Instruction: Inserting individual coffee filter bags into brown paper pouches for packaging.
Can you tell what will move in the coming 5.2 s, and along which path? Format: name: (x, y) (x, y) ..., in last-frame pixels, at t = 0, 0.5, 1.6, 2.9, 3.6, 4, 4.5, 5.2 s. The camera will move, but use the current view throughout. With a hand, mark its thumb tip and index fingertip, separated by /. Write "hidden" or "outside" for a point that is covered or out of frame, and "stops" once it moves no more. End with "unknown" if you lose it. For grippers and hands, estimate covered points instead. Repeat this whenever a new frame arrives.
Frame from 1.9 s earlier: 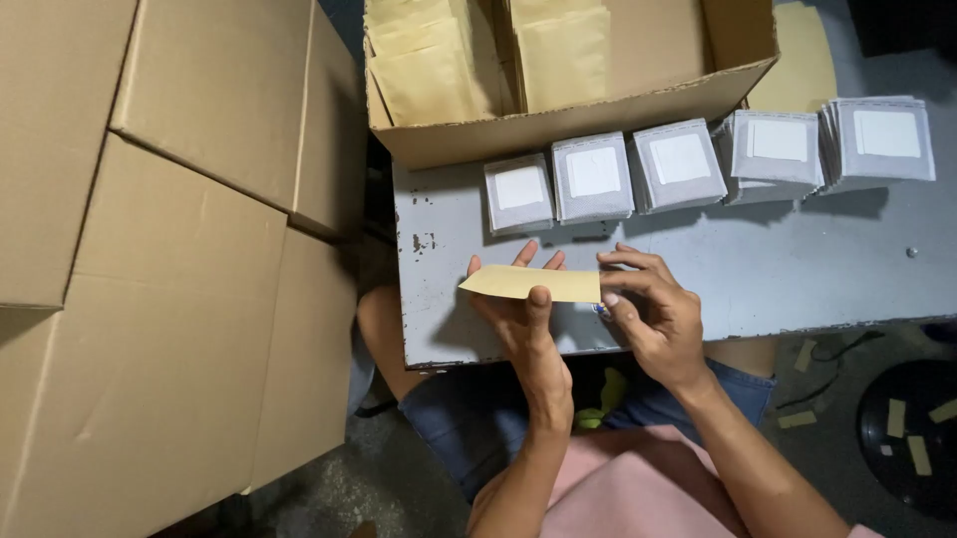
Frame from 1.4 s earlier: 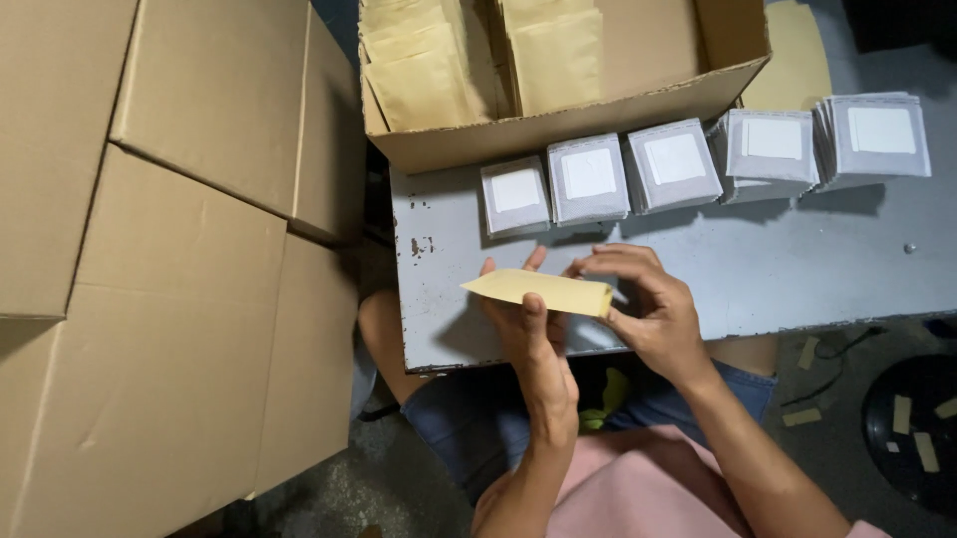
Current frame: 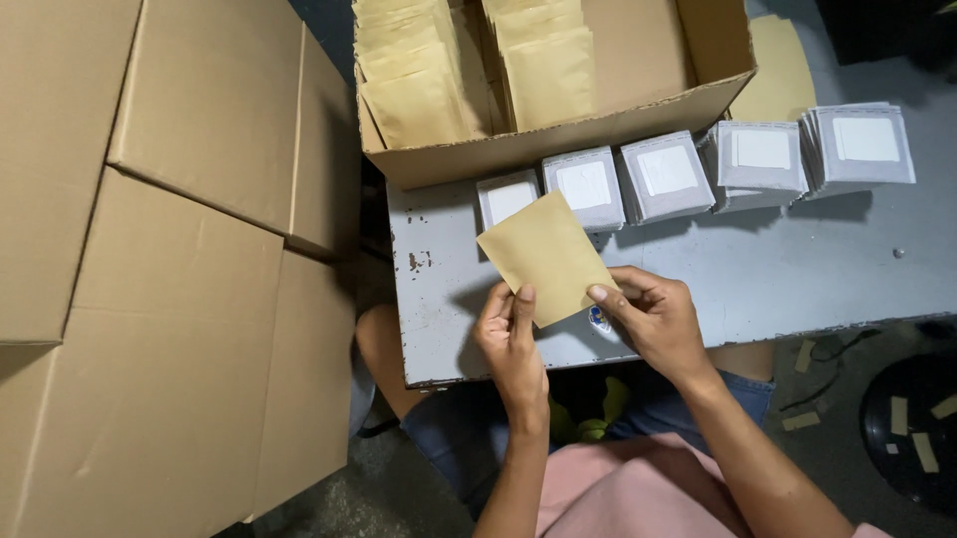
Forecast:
brown paper pouch: (547, 259) (583, 263) (665, 285) outside outside outside outside outside
brown paper pouch: (776, 72) (776, 72) (776, 72) (776, 72) (776, 72) (776, 72) (785, 68) (805, 81)
left hand: (528, 285)/(531, 270) (591, 323)/(550, 269) (657, 280)/(654, 270) outside outside outside (639, 54)/outside (572, 276)/(554, 240)
right hand: (594, 295)/(585, 283) (610, 281)/(605, 266) (694, 266)/(696, 249) outside outside outside (784, 94)/(842, 37) (826, 99)/(851, 120)

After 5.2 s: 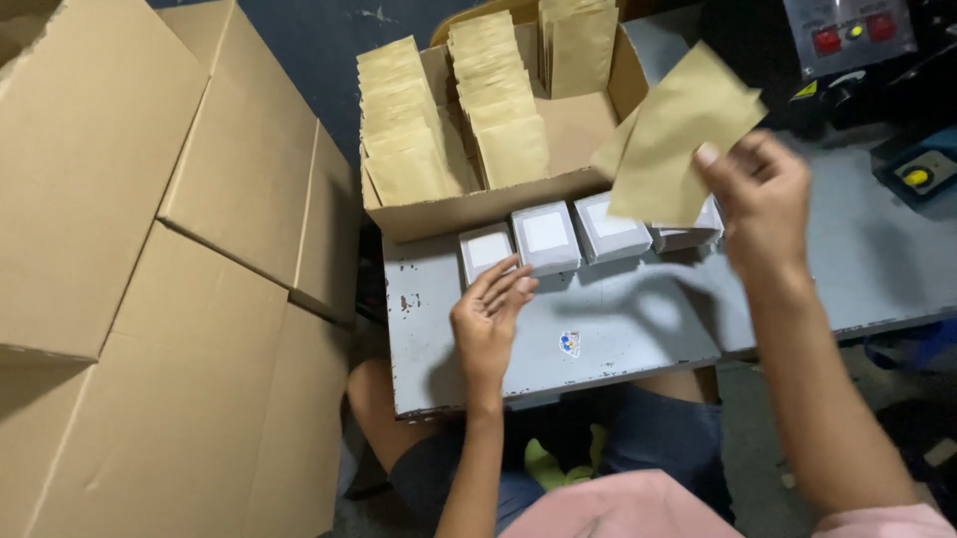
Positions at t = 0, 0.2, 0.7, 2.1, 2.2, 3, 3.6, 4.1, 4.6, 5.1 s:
brown paper pouch: (682, 138) (589, 251) (587, 265) (521, 305) (516, 305) (529, 328) (517, 315) (535, 320) (524, 307) (520, 311)
brown paper pouch: (616, 149) (535, 267) (528, 273) (522, 353) stops
left hand: (530, 283)/(516, 259) (532, 286)/(528, 271) (525, 311)/(527, 309) (480, 313)/(486, 335) (475, 316)/(481, 338) (444, 325)/(468, 305) (481, 325)/(450, 296) (498, 334)/(463, 291) (497, 323)/(483, 315) (491, 320)/(480, 314)
right hand: (695, 147)/(717, 161) (611, 245)/(617, 244) (617, 262)/(619, 253) (579, 296)/(578, 294) (585, 294)/(578, 291) (580, 324)/(582, 325) (591, 310)/(586, 281) (583, 317)/(585, 317) (571, 306)/(590, 276) (567, 315)/(578, 296)

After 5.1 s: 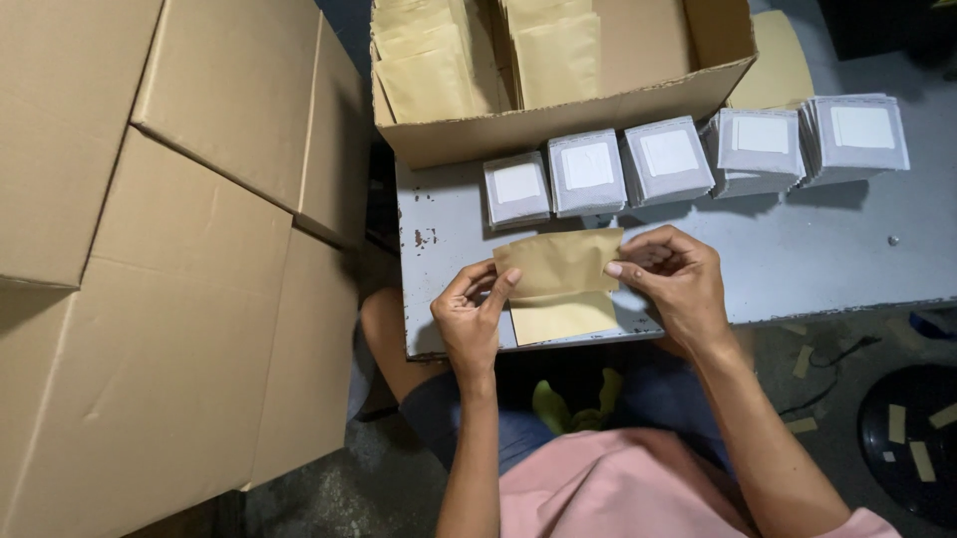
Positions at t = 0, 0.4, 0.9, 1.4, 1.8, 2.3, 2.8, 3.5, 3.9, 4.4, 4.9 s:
brown paper pouch: (558, 265) (558, 264) (558, 262) (575, 267) (570, 266) (567, 279) (578, 272) (579, 271) (584, 267) (466, 270) (407, 264)
left hand: (519, 270)/(506, 262) (519, 271)/(503, 261) (520, 270)/(505, 260) (533, 281)/(521, 276) (531, 285)/(518, 274) (515, 279)/(516, 278) (523, 284)/(522, 277) (520, 279)/(520, 276) (509, 281)/(498, 261) (470, 301)/(408, 231) (422, 266)/(350, 262)
right hand: (607, 269)/(623, 248) (607, 274)/(624, 241) (606, 276)/(618, 246) (610, 260)/(624, 256) (619, 260)/(618, 255) (612, 274)/(598, 282) (635, 255)/(614, 267) (637, 254)/(616, 262) (641, 269)/(619, 269) (503, 379)/(495, 298) (530, 223)/(511, 197)

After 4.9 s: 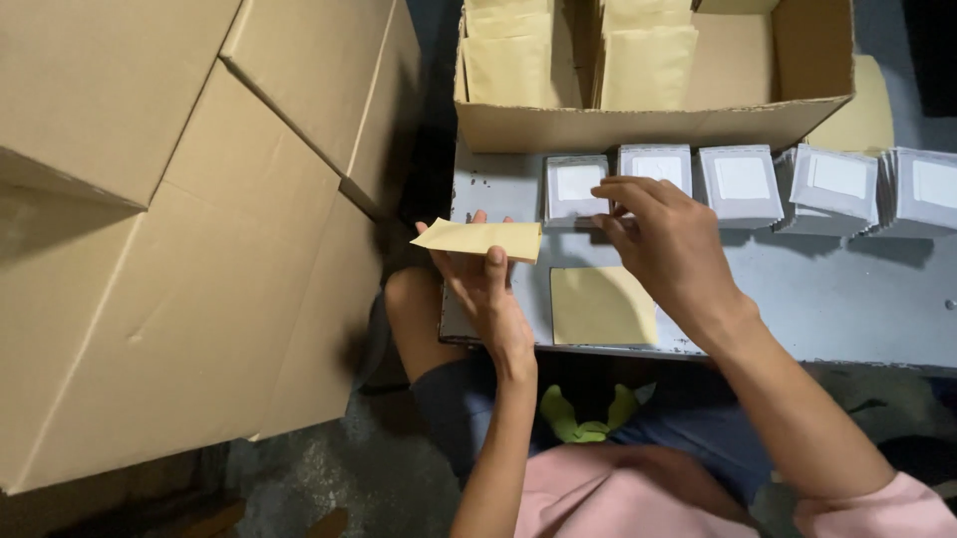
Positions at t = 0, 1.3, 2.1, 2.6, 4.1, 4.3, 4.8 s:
brown paper pouch: (481, 239) (496, 238) (555, 249) (555, 253) (576, 263) (572, 262) (589, 266)
white coffee filter bag: (576, 184) (676, 237) (642, 291) (637, 290) hidden hidden hidden
left hand: (504, 242)/(419, 228) (516, 247)/(432, 220) (585, 273)/(494, 217) (577, 276)/(498, 216) (615, 286)/(525, 222) (610, 286)/(520, 223) (621, 292)/(537, 220)
right hand: (609, 220)/(598, 191) (687, 262)/(712, 227) (642, 292)/(664, 294) (635, 298)/(655, 291) (637, 300)/(629, 289) (641, 298)/(639, 298) (619, 308)/(623, 295)

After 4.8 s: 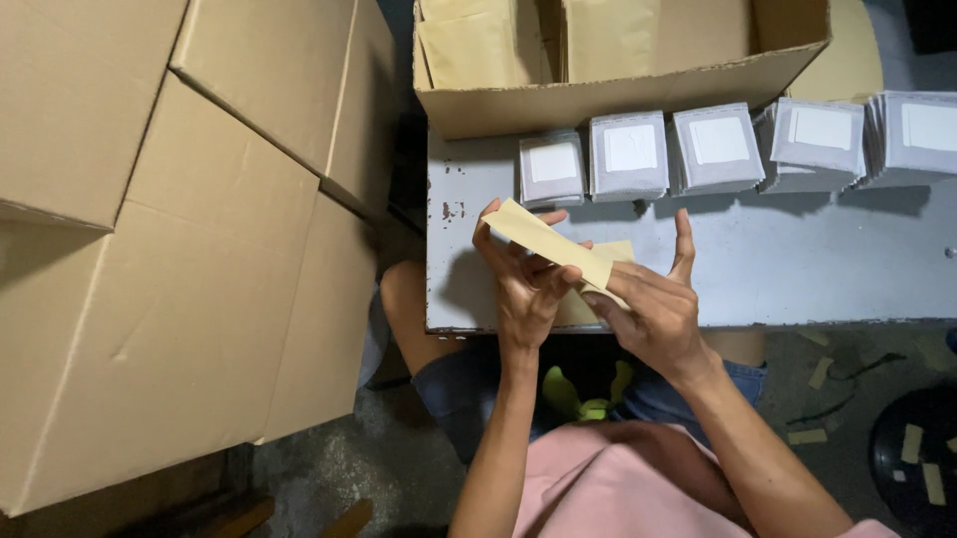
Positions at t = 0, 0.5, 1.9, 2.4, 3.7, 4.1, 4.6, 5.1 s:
brown paper pouch: (549, 245) (612, 221) (652, 247) (706, 159) outside outside outside outside
brown paper pouch: (583, 299) (583, 299) (583, 299) (583, 299) (583, 299) (583, 299) (583, 299) (568, 319)
left hand: (581, 269)/(496, 202) (553, 241)/(553, 257) (625, 194)/(622, 201) (702, 89)/(692, 89) outside outside (669, 133)/(671, 104) (511, 346)/(572, 303)
right hand: (584, 285)/(585, 272) (656, 242)/(707, 199) (653, 252)/(661, 218) (758, 193)/(739, 132) outside outside outside (686, 235)/(688, 226)

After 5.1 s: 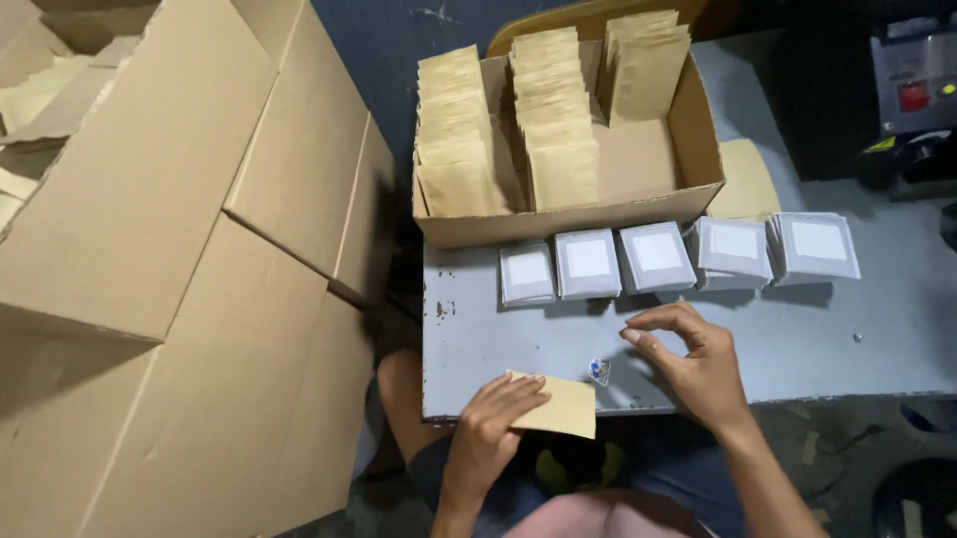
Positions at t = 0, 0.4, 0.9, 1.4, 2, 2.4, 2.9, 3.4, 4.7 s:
brown paper pouch: (550, 405) (559, 345) (558, 331) (557, 337) (554, 337) (564, 340) (572, 343) (585, 339) (609, 342)
left hand: (499, 431)/(547, 393) (543, 355)/(521, 337) (514, 339)/(518, 338) (530, 353)/(508, 326) (513, 330)/(517, 332) (518, 330)/(522, 334) (519, 335)/(524, 333) (540, 345)/(534, 332) (532, 347)/(533, 344)
right hand: (630, 336)/(631, 329) (598, 348)/(599, 334) (596, 351)/(603, 324) (617, 345)/(624, 311) (586, 344)/(598, 329) (578, 344)/(595, 334) (593, 342)/(599, 343) (618, 329)/(599, 339) (659, 336)/(638, 340)

